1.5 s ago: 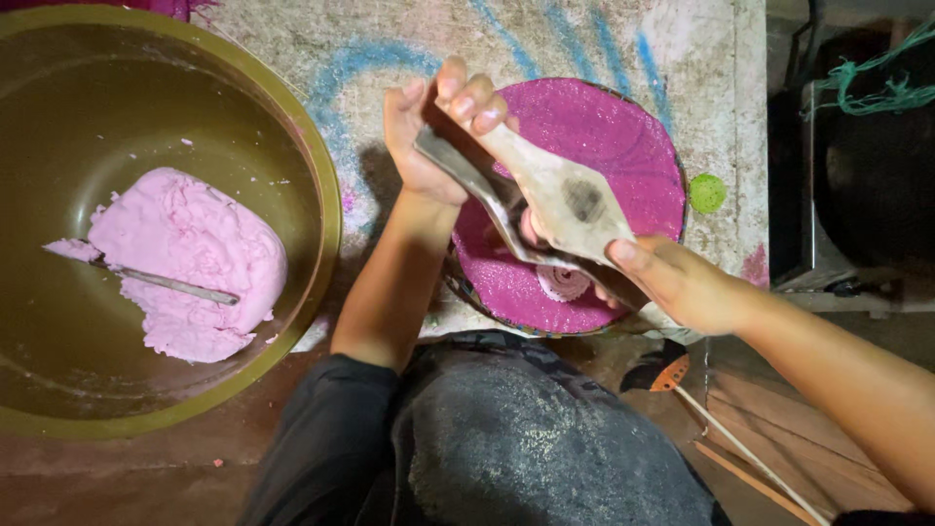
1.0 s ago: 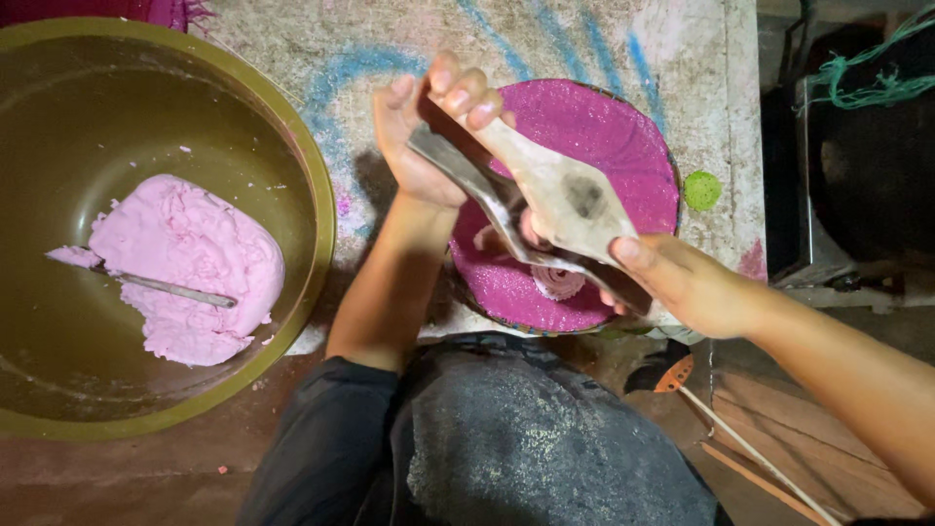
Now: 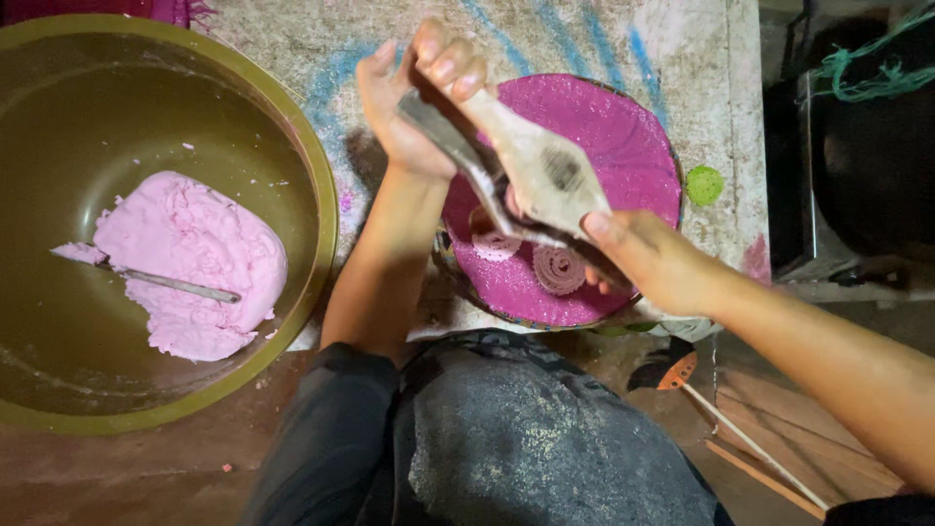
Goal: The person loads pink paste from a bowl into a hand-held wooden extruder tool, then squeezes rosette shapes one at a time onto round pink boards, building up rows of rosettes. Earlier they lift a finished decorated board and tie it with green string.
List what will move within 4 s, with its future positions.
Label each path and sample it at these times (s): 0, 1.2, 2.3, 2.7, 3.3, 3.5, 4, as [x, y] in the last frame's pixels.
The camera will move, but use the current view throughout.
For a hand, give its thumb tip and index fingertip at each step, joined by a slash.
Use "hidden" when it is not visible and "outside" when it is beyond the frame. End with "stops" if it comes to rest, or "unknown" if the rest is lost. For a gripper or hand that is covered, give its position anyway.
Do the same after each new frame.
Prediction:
wooden paste extruder: [529, 178] [662, 185] [667, 203] [549, 138] [519, 112] [538, 122] [551, 109]
left hand: [386, 48]/[419, 67] [515, 205]/[520, 198] [500, 180]/[517, 158] [410, 17]/[452, 48] outside/[413, 23] [392, 7]/[428, 39] outside/[442, 20]
right hand: [602, 220]/[599, 277] [732, 243]/[658, 255] [739, 264]/[649, 245] [615, 166]/[606, 212] [581, 141]/[583, 185] [604, 143]/[613, 198] [613, 127]/[616, 185]

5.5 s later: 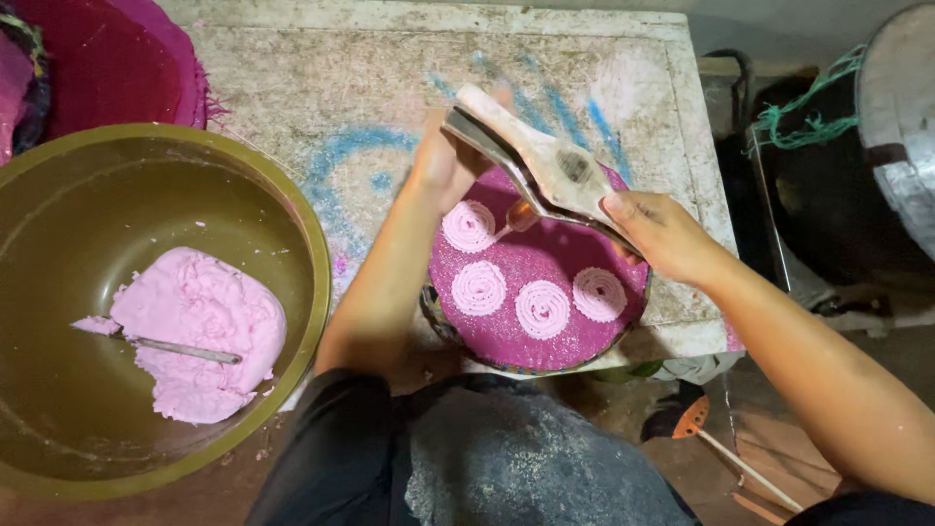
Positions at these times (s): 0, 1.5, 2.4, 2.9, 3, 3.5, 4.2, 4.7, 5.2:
wooden paste extruder: [552, 178] [661, 226] [699, 246] [653, 227] [601, 225] [433, 512] [85, 329] outside outside
flat metal spatula knife: [175, 348] [175, 348] [175, 348] [175, 348] [175, 348] [175, 348] [175, 348] [185, 312] [280, 349]
left hand: [463, 96]/[504, 94] [506, 193]/[504, 167] [377, 124]/[381, 110] [316, 222]/[263, 172] [469, 288]/[452, 200] [437, 524]/[449, 475] [88, 400]/[97, 357] [44, 350]/outside [36, 346]/outside
right hand: [608, 198]/[614, 241] [701, 280]/[643, 275] [733, 304]/[670, 293] [702, 270]/[648, 279] [653, 289]/[626, 289] [534, 508]/[540, 435] [154, 226]/[82, 210] [239, 290]/[228, 285] [311, 346]/[320, 338]

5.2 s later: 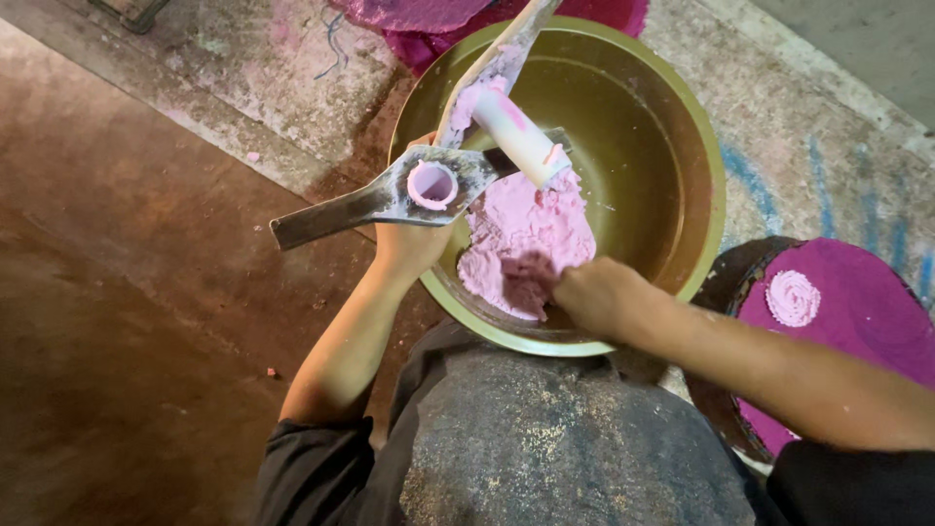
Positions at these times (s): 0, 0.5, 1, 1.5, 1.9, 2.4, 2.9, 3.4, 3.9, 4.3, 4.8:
wooden paste extruder: [446, 168] [503, 180] [497, 175] [481, 137] [489, 144] [535, 183] [531, 173] [488, 114] [464, 68] [545, 140] [558, 269]
flat metal spatula knife: [552, 289] [643, 252] [623, 233] [652, 190] [665, 168] [701, 225] [704, 254] [562, 207] [545, 210] [520, 283] [520, 283]
left hand: [474, 184]/[450, 143] [516, 228]/[512, 153] [519, 214]/[514, 167] [503, 163]/[494, 122] [522, 183]/[520, 159] [550, 227]/[556, 170] [543, 204]/[554, 155] [502, 129]/[492, 88] [482, 110]/[425, 10] [504, 217]/[525, 199] [566, 300]/[576, 267]
right hand: [578, 305]/[580, 301] [692, 265]/[656, 258] [684, 267]/[677, 248] [742, 247]/[722, 219] [739, 217]/[730, 188] [604, 237]/[602, 215] [600, 250]/[598, 228] [564, 235]/[563, 159] [553, 230]/[547, 178] [635, 177]/[699, 76] [642, 348]/[652, 311]

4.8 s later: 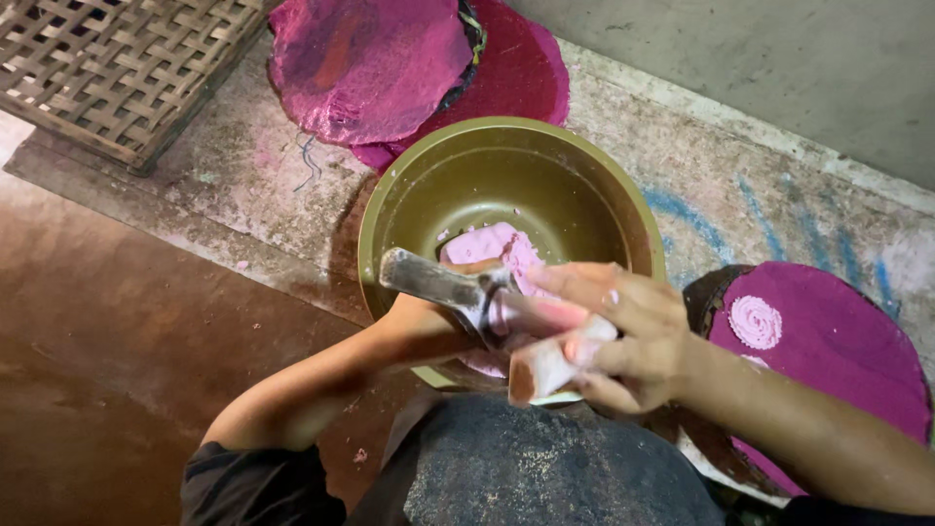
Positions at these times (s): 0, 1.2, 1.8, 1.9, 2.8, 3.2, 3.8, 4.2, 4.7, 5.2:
wooden paste extruder: [504, 314] [911, 481] [887, 385] [858, 369] [908, 358] [916, 369] [926, 368] [887, 368] [923, 400] [920, 392]
left hand: [521, 339]/[527, 312] [878, 380]/outside [844, 257]/[868, 257] [817, 242]/[836, 248] [846, 220]/[879, 228] [845, 232]/[878, 241] [856, 229]/[888, 242] [819, 225]/[851, 241] [882, 252]/[909, 281] [804, 355]/[817, 344]
right hand: [573, 365]/[562, 332] outside/[843, 515] outside/[873, 454] [921, 437]/[845, 440] outside/[898, 444] outside/[908, 456] outside/[930, 468] outside/[893, 479] outside/[910, 476] outside/[898, 460]

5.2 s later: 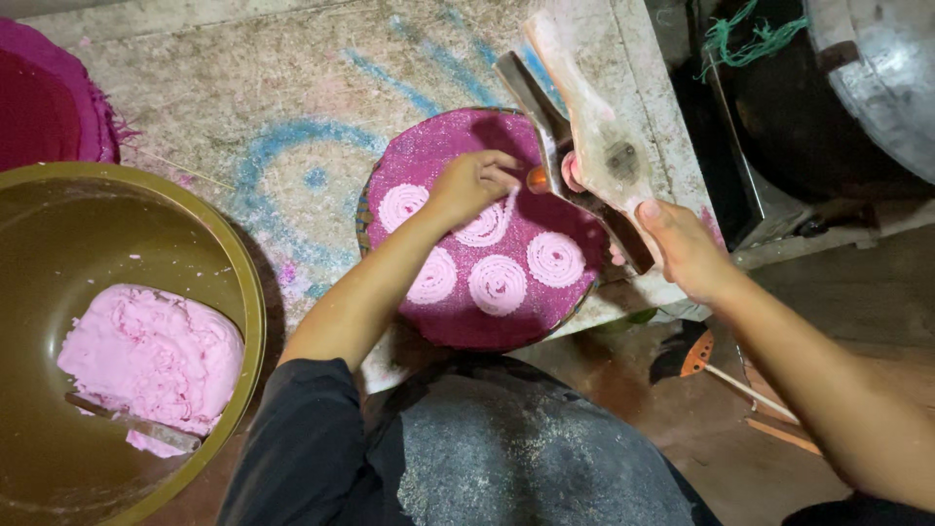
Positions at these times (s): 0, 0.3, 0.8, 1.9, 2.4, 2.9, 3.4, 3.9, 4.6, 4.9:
wooden paste extruder: [592, 164] [611, 197] [686, 230] [604, 177] [642, 162] [660, 149] [660, 156] [649, 165] [628, 119] [598, 124]
left hand: [511, 185]/[518, 166] [476, 183]/[486, 171] [455, 190]/[477, 171] [511, 59]/[537, 74] [526, 34]/[559, 52] [538, 12]/[578, 31] [541, 26]/[580, 42] [534, 40]/[568, 59] outside outside
right hand: [650, 204]/[614, 234] [668, 251]/[606, 251] [728, 303]/[651, 270] [659, 207]/[639, 244] [705, 191]/[689, 239] [726, 178]/[698, 206] [723, 184]/[697, 217] [708, 195]/[698, 260] [680, 151]/[664, 201] [651, 156]/[642, 210]

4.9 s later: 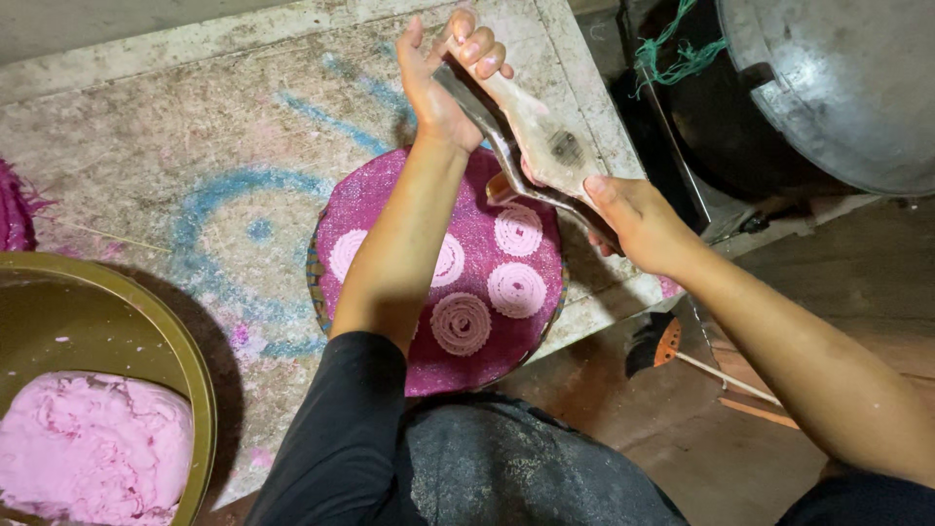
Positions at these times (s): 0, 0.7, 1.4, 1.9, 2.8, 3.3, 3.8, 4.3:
wooden paste extruder: [541, 153] [565, 223] [637, 231] [640, 228] [682, 291] [685, 298] [691, 294] [691, 246]
left hand: [413, 12]/[458, 35] [451, 88]/[489, 108] [570, 135]/[603, 141] [567, 249]/[574, 242] [558, 213]/[570, 212] [542, 221]/[548, 203] [488, 175]/[500, 159] [140, 329]/[99, 350]
right hand: [595, 181]/[594, 231] [624, 248]/[608, 301] [692, 269]/[655, 304] [696, 271]/[650, 290] [708, 353]/[648, 328] [704, 359]/[644, 333] [711, 358]/[647, 332] [721, 308]/[662, 279]

